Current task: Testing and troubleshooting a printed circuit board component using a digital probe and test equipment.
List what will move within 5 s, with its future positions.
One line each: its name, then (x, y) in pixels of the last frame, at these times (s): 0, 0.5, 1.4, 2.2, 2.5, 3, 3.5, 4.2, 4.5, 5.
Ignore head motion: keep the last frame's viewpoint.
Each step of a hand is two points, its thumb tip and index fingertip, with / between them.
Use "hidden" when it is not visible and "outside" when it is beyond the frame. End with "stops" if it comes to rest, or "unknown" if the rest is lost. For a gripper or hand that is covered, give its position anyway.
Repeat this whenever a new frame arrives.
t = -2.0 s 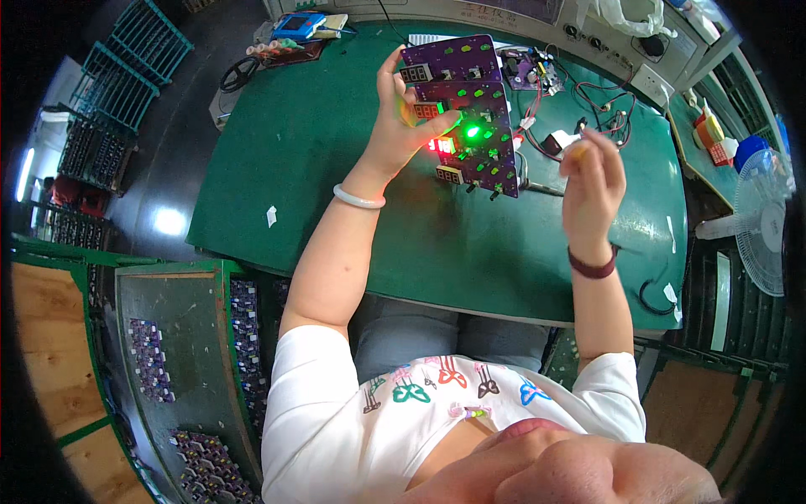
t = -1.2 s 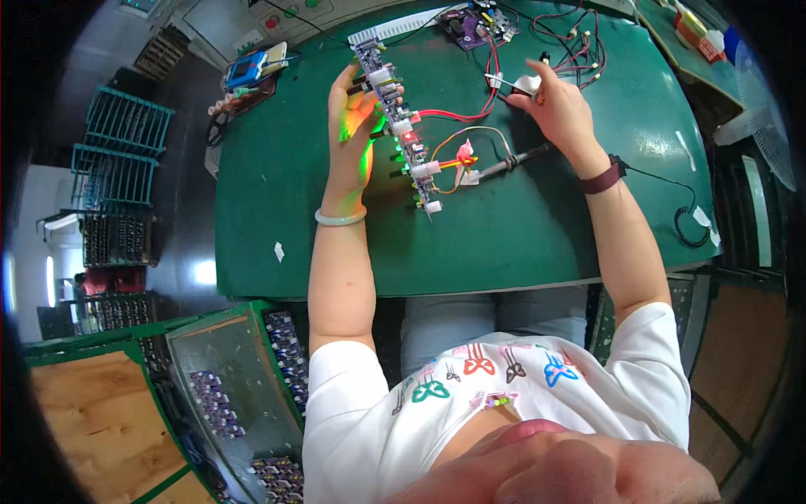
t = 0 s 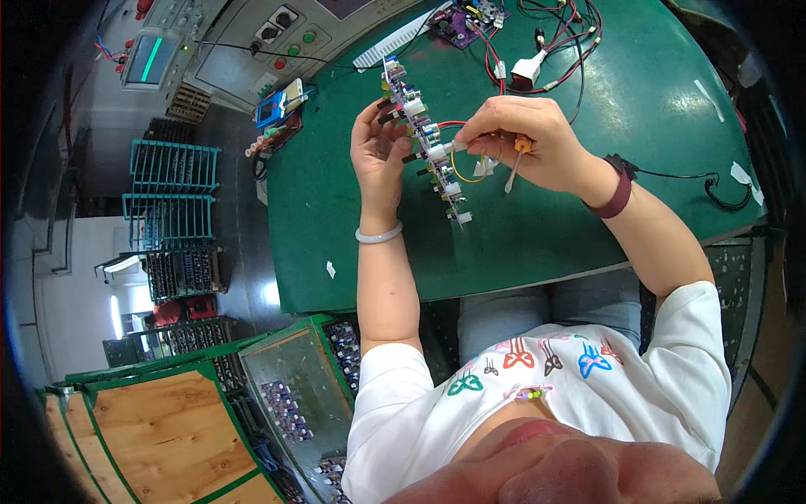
purple circuit board panel: (424, 139) (416, 146) (396, 149) (405, 151) (405, 152) (413, 154) (414, 138) (422, 112) stops
small orange-handled screwdriver: (519, 159) (483, 120) (468, 133) (479, 108) (479, 115) (478, 119) (516, 61) (496, 132) (482, 179) (487, 171)
red power cable with white plug: (448, 125) (447, 130) (444, 135) (448, 113) (451, 113) (461, 113) (425, 85) (425, 85) (425, 85) hidden
red and yellow test harness with white plug: (458, 147) (464, 191) (464, 191) (464, 191) (464, 191) (464, 191) (464, 191) hidden hidden hidden
left hand: (410, 136)/(382, 99) (405, 139)/(388, 95) (367, 125)/(388, 87) (378, 130)/(400, 89) (381, 130)/(400, 90) (393, 132)/(408, 94) (390, 134)/(357, 90) (423, 127)/(325, 98) (434, 131)/(333, 98) (433, 128)/(342, 96)
right hand: (474, 147)/(464, 140) (461, 127)/(452, 112) (455, 140)/(435, 131) (451, 118)/(449, 111) (453, 120)/(451, 113) (448, 125)/(450, 116) (514, 69)/(512, 55) (507, 75)/(500, 61) (470, 133)/(436, 124) (458, 132)/(457, 125)

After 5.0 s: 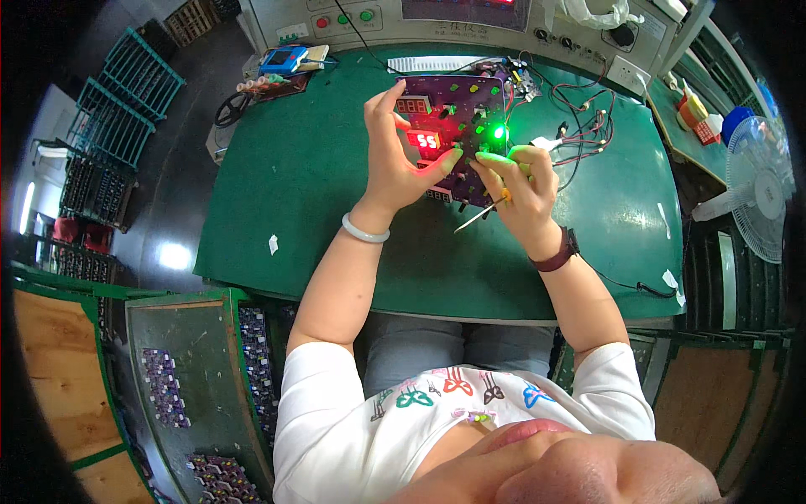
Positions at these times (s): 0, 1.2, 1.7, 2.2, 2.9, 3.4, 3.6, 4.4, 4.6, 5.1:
small orange-handled screwdriver: (489, 208) (491, 158) (495, 162) stops
right hand: (477, 165)/(486, 159) (502, 176)/(510, 168) stops

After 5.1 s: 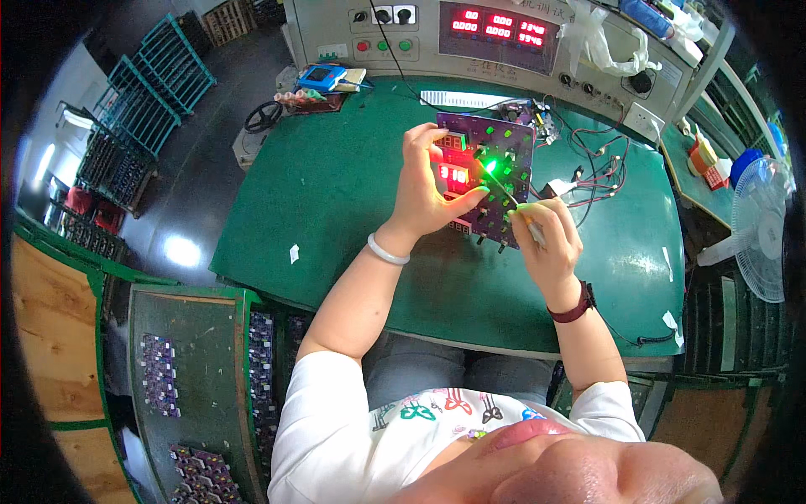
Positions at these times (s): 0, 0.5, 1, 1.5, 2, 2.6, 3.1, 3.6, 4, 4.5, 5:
small orange-handled screwdriver: (514, 202) (513, 201) (514, 202) (514, 202) (515, 202) (514, 202) (515, 202) (514, 201) (515, 202) (514, 199) (532, 194)

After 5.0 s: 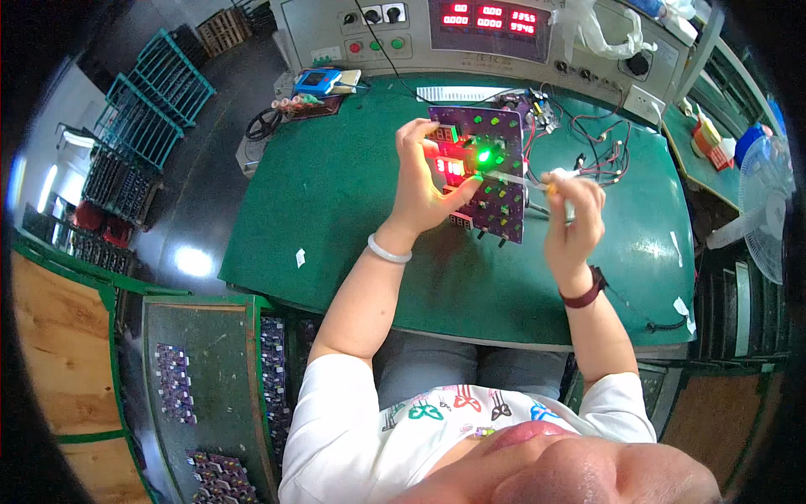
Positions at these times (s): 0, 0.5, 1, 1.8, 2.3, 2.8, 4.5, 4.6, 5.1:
purple circuit board panel: (480, 170) (461, 181) (470, 185) (477, 192) (478, 194) (464, 196) (484, 197) (480, 186) (479, 163)
small orange-handled screwdriver: (533, 184) (547, 174) (557, 207) (571, 217) (574, 214) (527, 193) (586, 168) (558, 161) (549, 166)
red power cable with white plug: (530, 129) (530, 129) (530, 129) (530, 129) (530, 129) (506, 181) (525, 146) (525, 146) hidden
red and yellow test harness with white plug: hidden (499, 183) (511, 197) (533, 190) (543, 197) (545, 156) stops
left hand: (477, 181)/(434, 124) (457, 161)/(432, 116) (464, 166)/(458, 127) (473, 184)/(474, 143) (468, 188)/(472, 149) (452, 190)/(469, 156) (479, 183)/(468, 130) (473, 183)/(446, 118) (474, 180)/(424, 114)
right hand: (554, 189)/(556, 177) (537, 180)/(559, 163) (523, 197)/(521, 175) (539, 195)/(542, 187) (540, 198)/(543, 190) (502, 190)/(506, 168) (573, 163)/(573, 152) (553, 172)/(556, 158) (547, 173)/(554, 168)

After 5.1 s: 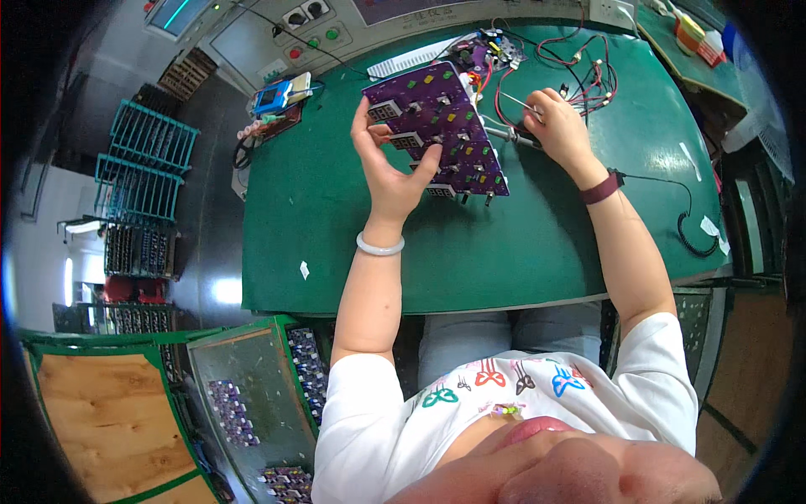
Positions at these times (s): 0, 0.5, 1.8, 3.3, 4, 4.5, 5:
small orange-handled screwdriver: (525, 106) (529, 121) (483, 135) (451, 105) stops
left hand: (440, 149)/(364, 101) (447, 144)/(375, 104) (451, 150)/(381, 108) unknown
right hand: (525, 114)/(531, 106) (498, 99)/(496, 81) (441, 122)/(454, 107) (463, 118)/(478, 112) (463, 115)/(480, 112) unknown

